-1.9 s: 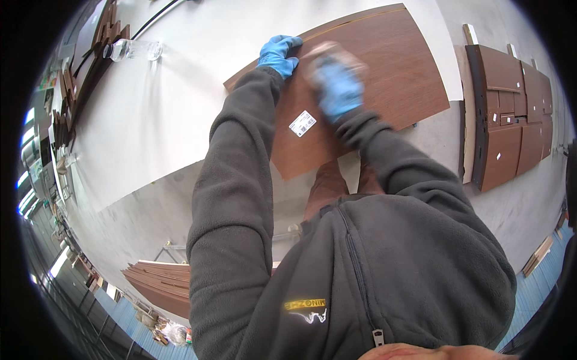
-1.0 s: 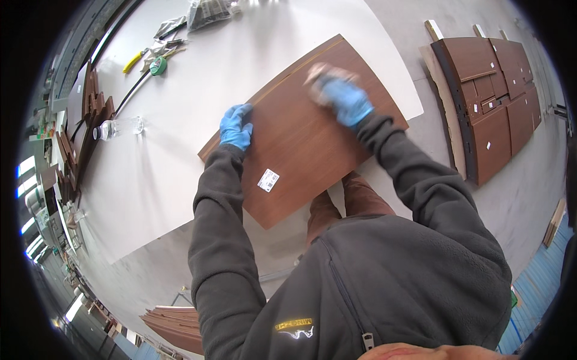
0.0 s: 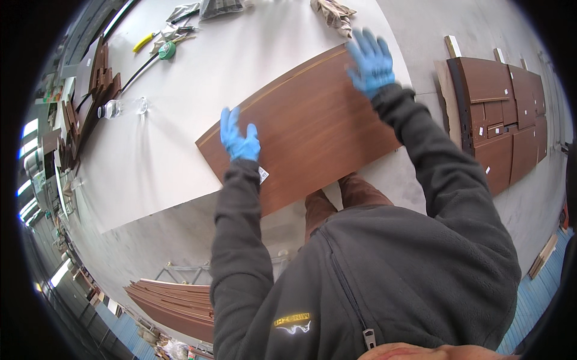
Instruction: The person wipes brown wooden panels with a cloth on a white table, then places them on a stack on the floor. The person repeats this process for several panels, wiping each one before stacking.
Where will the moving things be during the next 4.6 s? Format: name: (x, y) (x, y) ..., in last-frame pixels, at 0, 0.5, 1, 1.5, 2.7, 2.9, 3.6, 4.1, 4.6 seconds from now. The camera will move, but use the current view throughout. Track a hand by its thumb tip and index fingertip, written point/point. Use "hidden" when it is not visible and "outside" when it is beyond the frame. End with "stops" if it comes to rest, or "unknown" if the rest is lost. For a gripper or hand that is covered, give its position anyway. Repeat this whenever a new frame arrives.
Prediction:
large brown wooden panel: (307, 128) (300, 133) (303, 129) (311, 166) (508, 159) (505, 153) (489, 126) (483, 124) (486, 122)
left hand: (247, 126)/(237, 109) (288, 187)/(303, 182) (287, 174)/(299, 167) (263, 218)/(274, 204) (518, 149)/(516, 146) (520, 131)/(515, 130) (490, 108)/(488, 105) (484, 106)/(482, 102) (481, 100)/(481, 99)
right hand: (350, 66)/(349, 47) (393, 109)/(405, 95) (387, 178)/(393, 166) (435, 189)/(429, 176) (506, 179)/(499, 179) (503, 179)/(496, 180) (487, 154)/(481, 156) (482, 146)/(478, 148) (473, 149)/(471, 151)

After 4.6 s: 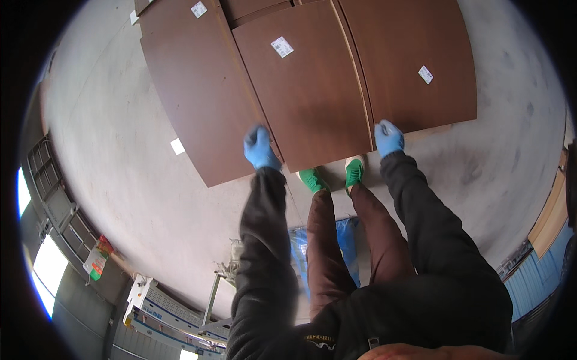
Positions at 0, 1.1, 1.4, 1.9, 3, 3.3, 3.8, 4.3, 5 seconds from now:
left hand: (262, 130)/(260, 128) (296, 159)/(303, 157) (296, 157)/(304, 151) (308, 166)/(308, 164) (302, 164)/(302, 159) (303, 166)/(303, 163) (296, 161)/(300, 161) stops
right hand: (375, 126)/(379, 123) (364, 140)/(362, 142) (364, 139)/(362, 142) (373, 136)/(366, 139) stops

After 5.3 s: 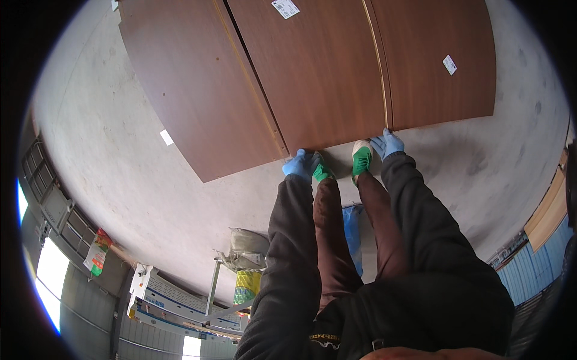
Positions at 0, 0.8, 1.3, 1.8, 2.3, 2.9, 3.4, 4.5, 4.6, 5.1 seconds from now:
large brown wooden panel: (317, 61) (319, 66) (320, 66) (324, 63) (324, 60) (326, 65) (317, 68) (313, 55) (313, 54) (304, 75)
left hand: (306, 149)/(307, 150) (313, 156)/(307, 148) (306, 152)/(301, 147) (294, 150)/(297, 147) (287, 151)/(294, 146) (285, 149)/(293, 145) (305, 154)/(301, 148) (311, 160)/(303, 150) (309, 153)/(302, 147) (295, 215)/(299, 219)
right hand: (384, 126)/(379, 127) (382, 125)/(379, 127) (382, 125)/(381, 128) (381, 131)/(378, 132) (379, 131)/(378, 132) (380, 129)/(377, 130) (392, 145)/(388, 146) (378, 125)/(369, 126) (380, 124)/(368, 127) (411, 193)/(410, 196)

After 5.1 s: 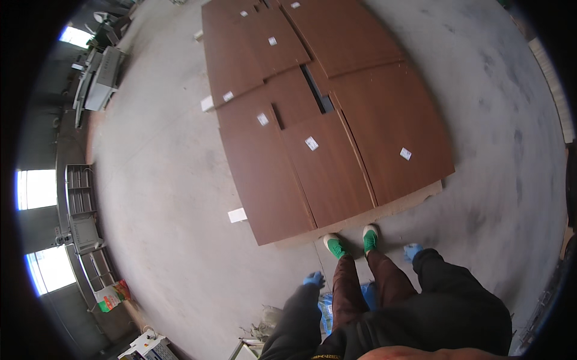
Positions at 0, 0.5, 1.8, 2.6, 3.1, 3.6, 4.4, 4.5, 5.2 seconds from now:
left hand: (321, 270)/(324, 273) (327, 312)/(330, 314) (388, 336)/(391, 339) (403, 340)/(406, 342) (447, 329)/(450, 328) (449, 346)/(451, 345) outside outside outside
right hand: (403, 246)/(403, 250) (393, 248)/(393, 247) (426, 251)/(426, 245) (415, 266)/(420, 267) (363, 303)/(365, 299) (400, 342)/(402, 338) outside outside outside

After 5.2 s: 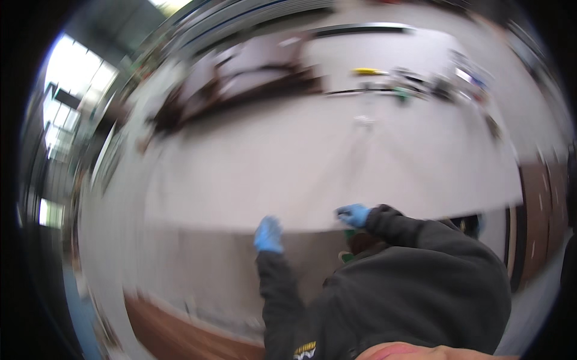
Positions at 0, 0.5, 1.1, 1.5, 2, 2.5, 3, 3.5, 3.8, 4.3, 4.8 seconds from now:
small brown wooden panel: (209, 75) (209, 75) (208, 74) (203, 74) (201, 73) (202, 74) (203, 74) (197, 81) (234, 117) (325, 168) (351, 177)
small brown wooden panel: hidden hidden hidden (216, 71) (214, 74) (216, 75) (216, 72) (216, 89) hidden hidden hidden
left hand: (262, 224)/(266, 217) (225, 105)/(235, 108) (215, 77)/(231, 82) (211, 77)/(225, 82) (199, 89)/(192, 98) (203, 93)/(213, 98) (212, 80)/(219, 81) (204, 117)/(211, 115) (225, 166)/(239, 167) (296, 197)/(305, 201) (312, 200)/(319, 198)
right hand: (341, 218)/(336, 214) (324, 186)/(321, 194) (331, 187)/(328, 193) (341, 188)/(340, 195) (341, 189)/(340, 195) (344, 191)/(341, 196) (342, 190)/(341, 195) (340, 186)/(339, 193) (326, 143)/(319, 142) (384, 191)/(381, 189) (392, 200)/(392, 200)

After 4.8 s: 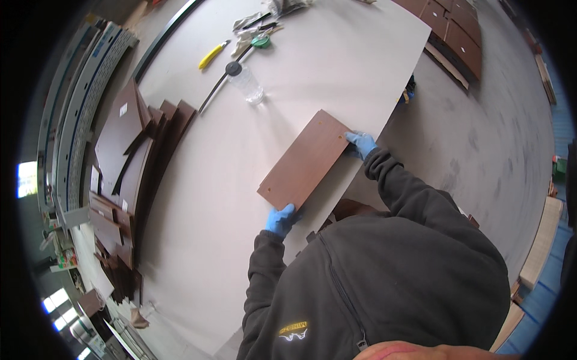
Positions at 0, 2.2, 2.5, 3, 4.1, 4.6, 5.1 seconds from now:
beige wiping cloth: hidden (367, 48) (364, 16) (371, 21) (380, 48) (399, 8) (375, 22)
small brown wooden panel: (305, 160) (378, 33) (380, 44) (378, 41) (373, 32) (393, 19) (382, 33)
left hand: (290, 207)/(291, 197) (392, 52)/(382, 57) (396, 53)/(384, 58) (374, 50)/(373, 57) (369, 54)/(373, 50) (393, 34)/(394, 24) (382, 41)/(356, 46)
right hand: (345, 134)/(343, 133) (367, 21)/(357, 18) (369, 18)/(360, 15) (384, 23)/(376, 19) (394, 52)/(387, 50) (405, 2)/outside (383, 28)/(374, 22)

